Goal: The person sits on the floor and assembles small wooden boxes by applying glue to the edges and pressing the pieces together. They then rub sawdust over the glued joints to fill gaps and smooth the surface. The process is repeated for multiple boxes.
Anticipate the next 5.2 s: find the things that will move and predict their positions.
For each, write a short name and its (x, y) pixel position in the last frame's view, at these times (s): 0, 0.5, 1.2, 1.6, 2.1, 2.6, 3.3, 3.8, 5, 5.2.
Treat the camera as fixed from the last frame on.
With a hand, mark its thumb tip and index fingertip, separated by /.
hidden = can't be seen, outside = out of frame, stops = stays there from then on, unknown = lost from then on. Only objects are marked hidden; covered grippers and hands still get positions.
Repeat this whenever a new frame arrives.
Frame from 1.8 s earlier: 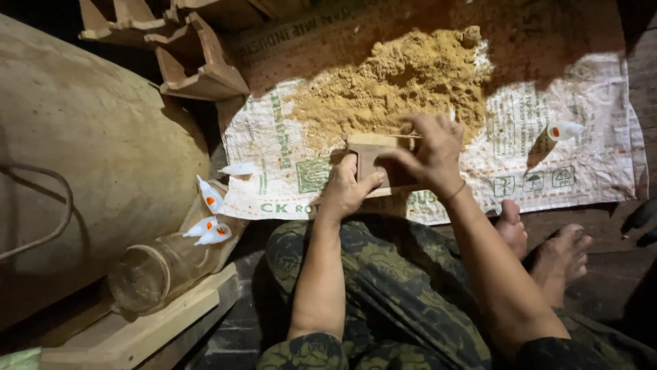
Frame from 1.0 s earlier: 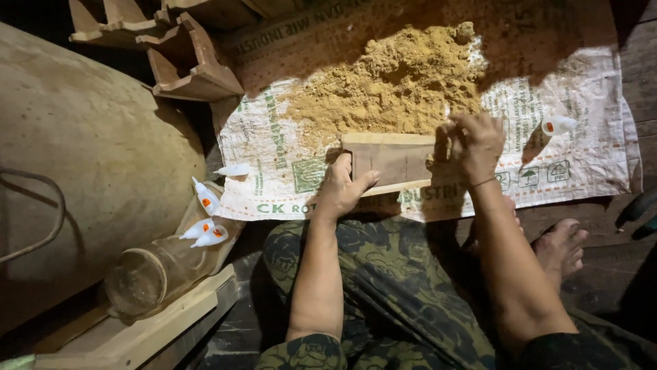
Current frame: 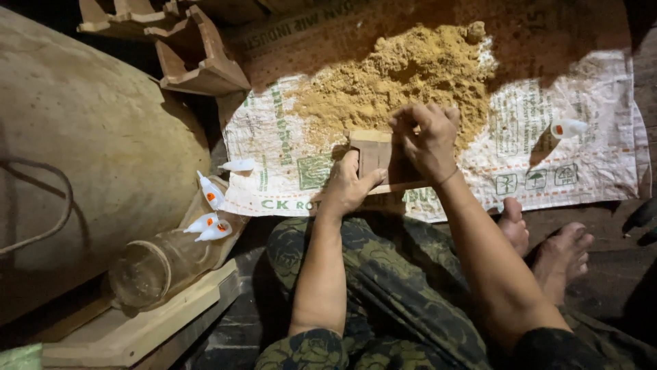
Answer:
small wooden box: (388, 162) (398, 162) (383, 161) (386, 169) (390, 161) (382, 144) (389, 136) (395, 135) (402, 136) (401, 137)
small white glue bottle: (566, 129) (566, 129) (566, 129) (566, 129) (566, 129) (569, 131) (411, 146) (371, 156) (365, 159) (365, 159)
left hand: (382, 175)/(367, 173) (380, 176)/(365, 175) (373, 178)/(364, 176) (369, 181)/(364, 186) (378, 176)/(364, 171) (373, 162)/(357, 166) (373, 178)/(361, 158) (396, 168)/(381, 147) (385, 172)/(374, 156) (381, 171)/(371, 159)
right hand: (393, 122)/(397, 118) (463, 124)/(464, 121) (378, 124)/(380, 115) (364, 142)/(368, 124) (456, 103)/(457, 99) (545, 137)/(576, 134) (410, 155)/(416, 140) (377, 162)/(381, 155) (370, 166)/(372, 158) (368, 166)/(371, 158)

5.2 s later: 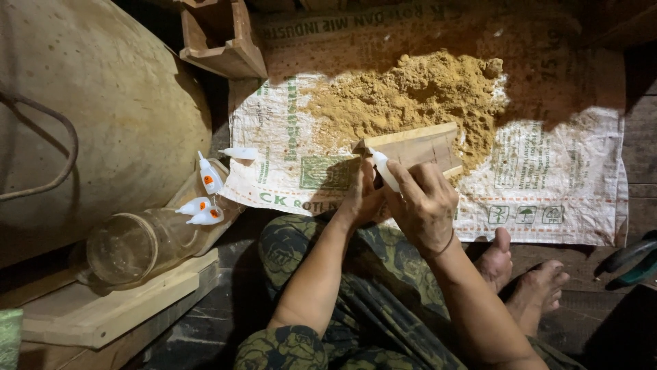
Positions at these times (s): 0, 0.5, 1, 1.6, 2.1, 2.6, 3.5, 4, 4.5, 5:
small white glue bottle: (384, 169) (385, 169) (396, 166) (413, 163) (425, 162) (450, 156) (435, 160) (447, 160) (456, 158) (464, 156)
left hand: (389, 184)/(379, 170) (397, 180)/(387, 161) (409, 182)/(386, 148) (413, 187)/(392, 150) (414, 187)/(386, 148) (402, 185)/(377, 152) (397, 188)/(373, 160) (408, 186)/(382, 149) (392, 192)/(377, 160) (404, 188)/(389, 154)
right hand: (385, 176)/(391, 169) (387, 177)/(392, 170) (404, 176)/(406, 169) (417, 169)/(417, 162) (428, 166)/(429, 161) (454, 161)/(459, 153) (438, 163)/(439, 158) (448, 163)/(450, 157) (458, 161)/(462, 155) (464, 160)/(468, 154)

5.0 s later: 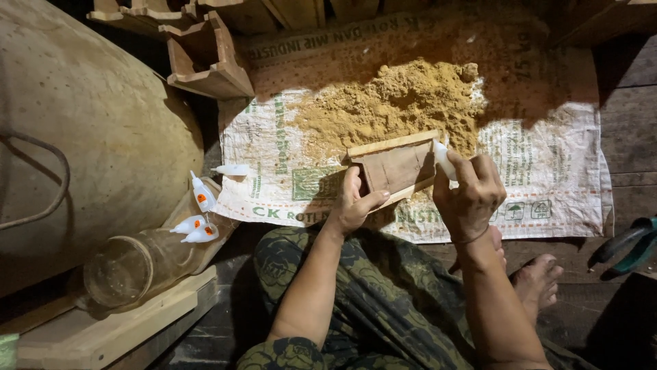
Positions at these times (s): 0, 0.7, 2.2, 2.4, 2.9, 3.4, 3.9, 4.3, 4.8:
small wooden box: (394, 166) (365, 136) (377, 169) (388, 179) (362, 159) (339, 137) (355, 150) stops
small white glue bottle: (443, 158) (506, 156) (521, 169) stops
left hand: (391, 194)/(374, 161) (373, 173)/(349, 134) (303, 157)/(353, 156) (296, 163)/(381, 155) (334, 161)/(325, 165) (310, 141)/(313, 150) (326, 147)/(322, 166) (331, 153)/(326, 176) (321, 150)/(321, 171)
right hand: (444, 162)/(447, 156) (501, 158)/(516, 151) (415, 180)/(425, 159) (436, 163)/(432, 167) (433, 153)/(429, 150) (409, 128)/(412, 125) (420, 161)/(421, 159) (407, 164)/(407, 161) (409, 152)/(424, 159)

